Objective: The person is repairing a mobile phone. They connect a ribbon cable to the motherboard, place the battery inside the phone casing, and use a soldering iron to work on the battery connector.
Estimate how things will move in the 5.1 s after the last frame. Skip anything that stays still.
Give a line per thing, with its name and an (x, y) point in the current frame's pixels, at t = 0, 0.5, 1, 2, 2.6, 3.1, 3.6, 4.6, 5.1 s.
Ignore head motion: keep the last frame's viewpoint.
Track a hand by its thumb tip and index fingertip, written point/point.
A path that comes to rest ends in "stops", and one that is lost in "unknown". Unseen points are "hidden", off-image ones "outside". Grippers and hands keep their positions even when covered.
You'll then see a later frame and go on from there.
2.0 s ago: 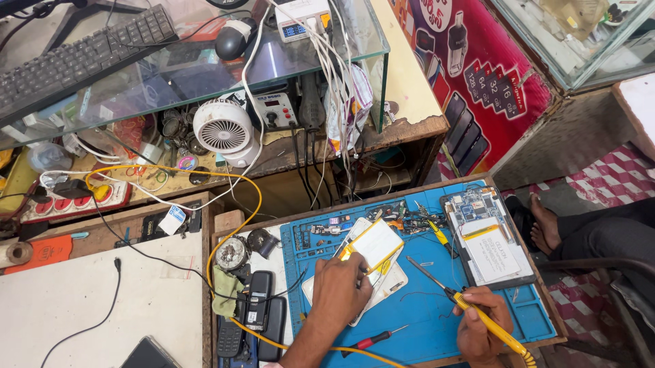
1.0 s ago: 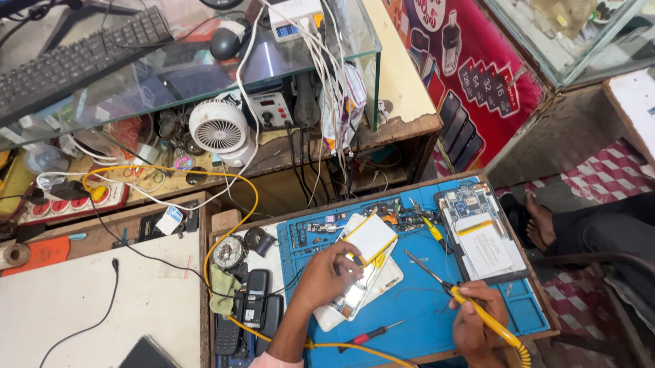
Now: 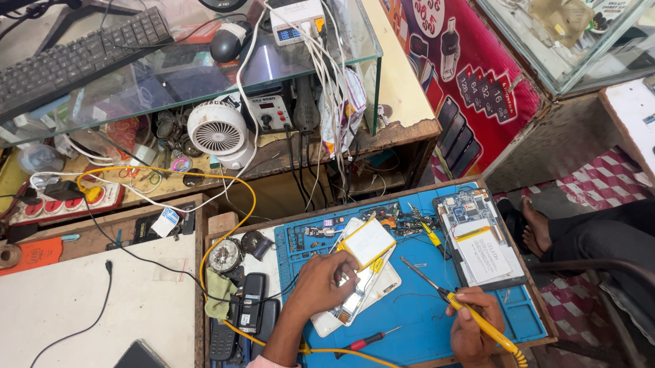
yellow soldering iron: (463, 309) (463, 309) (463, 308) (467, 308) (468, 305) (470, 298) (473, 302) (468, 308) (469, 323)
left hand: (353, 283)/(354, 270) (355, 280)/(361, 263) (355, 284)/(358, 250) (354, 284)/(359, 258) (355, 286)/(360, 268) (357, 283)/(359, 270) (358, 285)/(359, 273) (358, 281)/(357, 242) (340, 265)/(338, 241)
right hand: (465, 307)/(462, 295) (466, 307)/(464, 296) (466, 306)/(464, 295) (468, 305)/(465, 294) (469, 305)/(467, 294) (475, 295)/(474, 283) (475, 302)/(473, 290) (471, 309)/(469, 295) (471, 325)/(470, 308)

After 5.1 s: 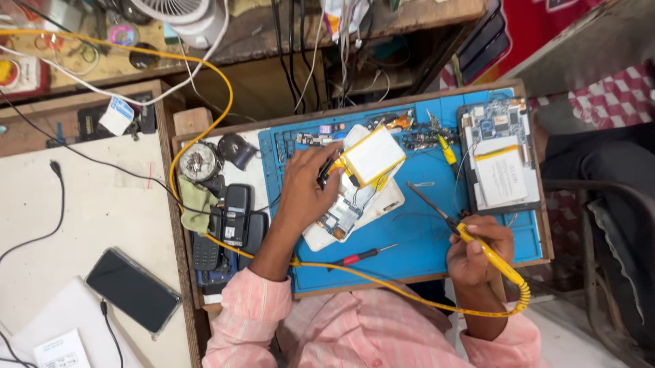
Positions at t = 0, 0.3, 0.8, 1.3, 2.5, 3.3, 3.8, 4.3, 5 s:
yellow soldering iron: (472, 239) (471, 238) (467, 228) (475, 218) (478, 216) (478, 218) stops
silver battery with yellow edges: (372, 156) (372, 156) (373, 152) (373, 152) (364, 148) (356, 147) (355, 151) (352, 149) (349, 149)
left hand: (340, 174)/(339, 146) (359, 184)/(347, 146) (365, 186)/(349, 142) (364, 182)/(349, 141) (350, 169)/(344, 141) (348, 172)/(343, 153) (349, 175)/(342, 155) (347, 174)/(340, 143) (346, 175)/(330, 115)
right hand: (475, 242)/(476, 225) (475, 240)/(475, 224) (471, 229)/(470, 214) (480, 224)/(482, 207) (484, 220)/(484, 204) (483, 222)/(485, 205) (479, 222)/(482, 206) stops

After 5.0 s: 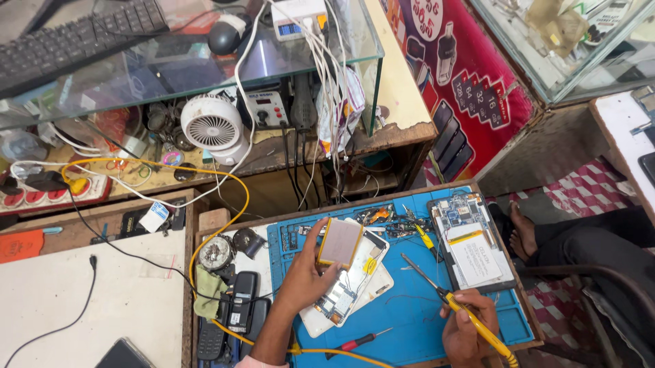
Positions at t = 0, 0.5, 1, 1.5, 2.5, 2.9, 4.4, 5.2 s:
yellow soldering iron: (460, 308) (456, 317) (455, 330) (423, 343) (403, 340) (399, 346) (407, 345) (395, 337)
left hand: (338, 267)/(323, 216) (337, 268)/(343, 259) (336, 273)/(340, 265) (345, 283)/(340, 270) (349, 282)/(343, 270) (349, 283)/(343, 271) (351, 285)/(345, 267) (353, 289)/(348, 261)
right hand: (463, 310)/(462, 295) (459, 318)/(455, 304) (463, 334)/(458, 318) (420, 342)/(420, 330) (398, 337)/(398, 328) (394, 343)/(395, 333) (405, 342)/(405, 332) (393, 335)/(391, 328)

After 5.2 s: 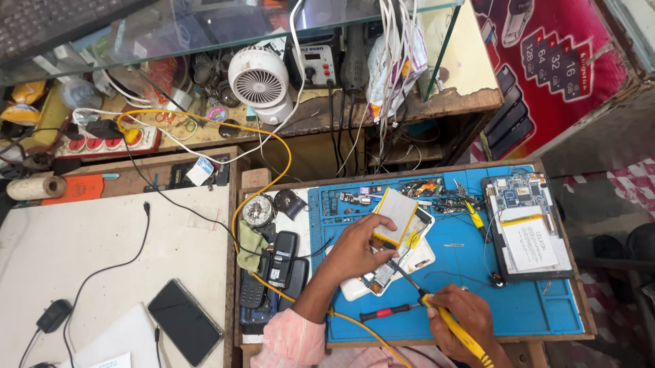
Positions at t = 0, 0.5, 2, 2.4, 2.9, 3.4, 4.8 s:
yellow soldering iron: (435, 308) (436, 307) (468, 318) (472, 320) (476, 320) (470, 322) (450, 323)
right hand: (433, 306)/(432, 298) (435, 307)/(435, 299) (467, 317)/(471, 304) (471, 317)/(473, 306) (475, 320)/(477, 309) (470, 320)/(472, 311) (445, 318)/(448, 312)

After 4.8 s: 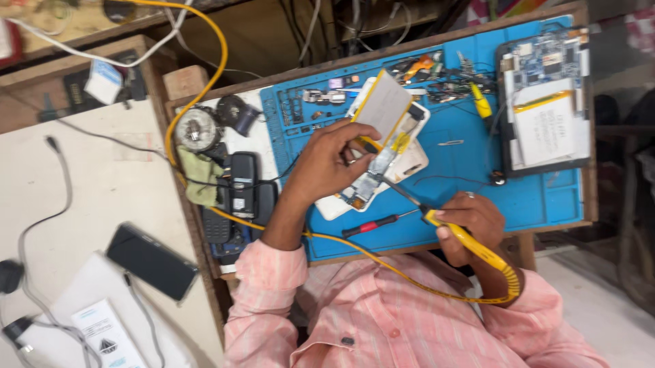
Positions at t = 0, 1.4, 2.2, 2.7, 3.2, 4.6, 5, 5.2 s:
yellow soldering iron: (444, 225) (442, 226) (436, 223) (432, 221) (432, 222) (427, 224) (428, 224) (436, 226)
silver battery with yellow edges: (383, 106) (380, 108) (375, 104) (372, 104) stops
right hand: (439, 220)/(442, 214) (438, 222)/(442, 214) (432, 217)/(437, 213) (428, 215)/(432, 210) (428, 216)/(433, 212) (421, 220)/(425, 213) (423, 219)/(426, 213) (431, 223)/(435, 215)

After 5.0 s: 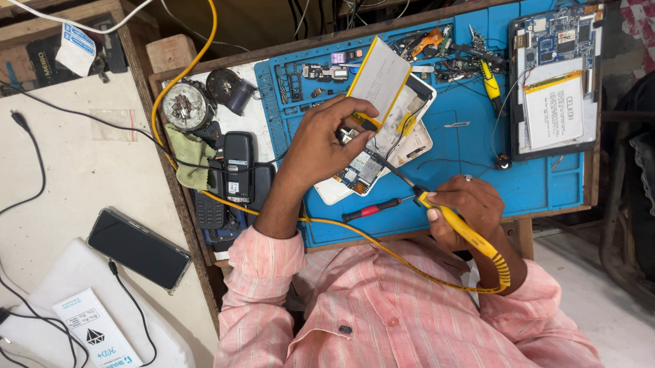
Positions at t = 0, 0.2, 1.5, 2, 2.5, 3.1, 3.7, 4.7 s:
yellow soldering iron: (437, 208) (445, 209) (475, 150) (438, 131) (437, 132) (424, 115) (427, 105) (431, 104)
silver battery with yellow edges: (379, 80) (378, 80) (343, 62) (337, 62) (332, 62) (336, 51) (339, 48) (343, 53)
left hand: (371, 136)/(373, 112) (368, 135)/(372, 111) (364, 123)/(349, 104) (358, 118)/(342, 101) (361, 125)/(344, 109) (357, 104)/(342, 89) (357, 100)/(345, 86) (365, 107)/(352, 92)
right hand: (431, 203)/(435, 196) (440, 206)/(445, 198) (444, 160)/(468, 145) (382, 132)/(429, 125) (386, 123)/(426, 126) (387, 117)/(419, 110) (383, 119)/(424, 100) (386, 114)/(426, 98)

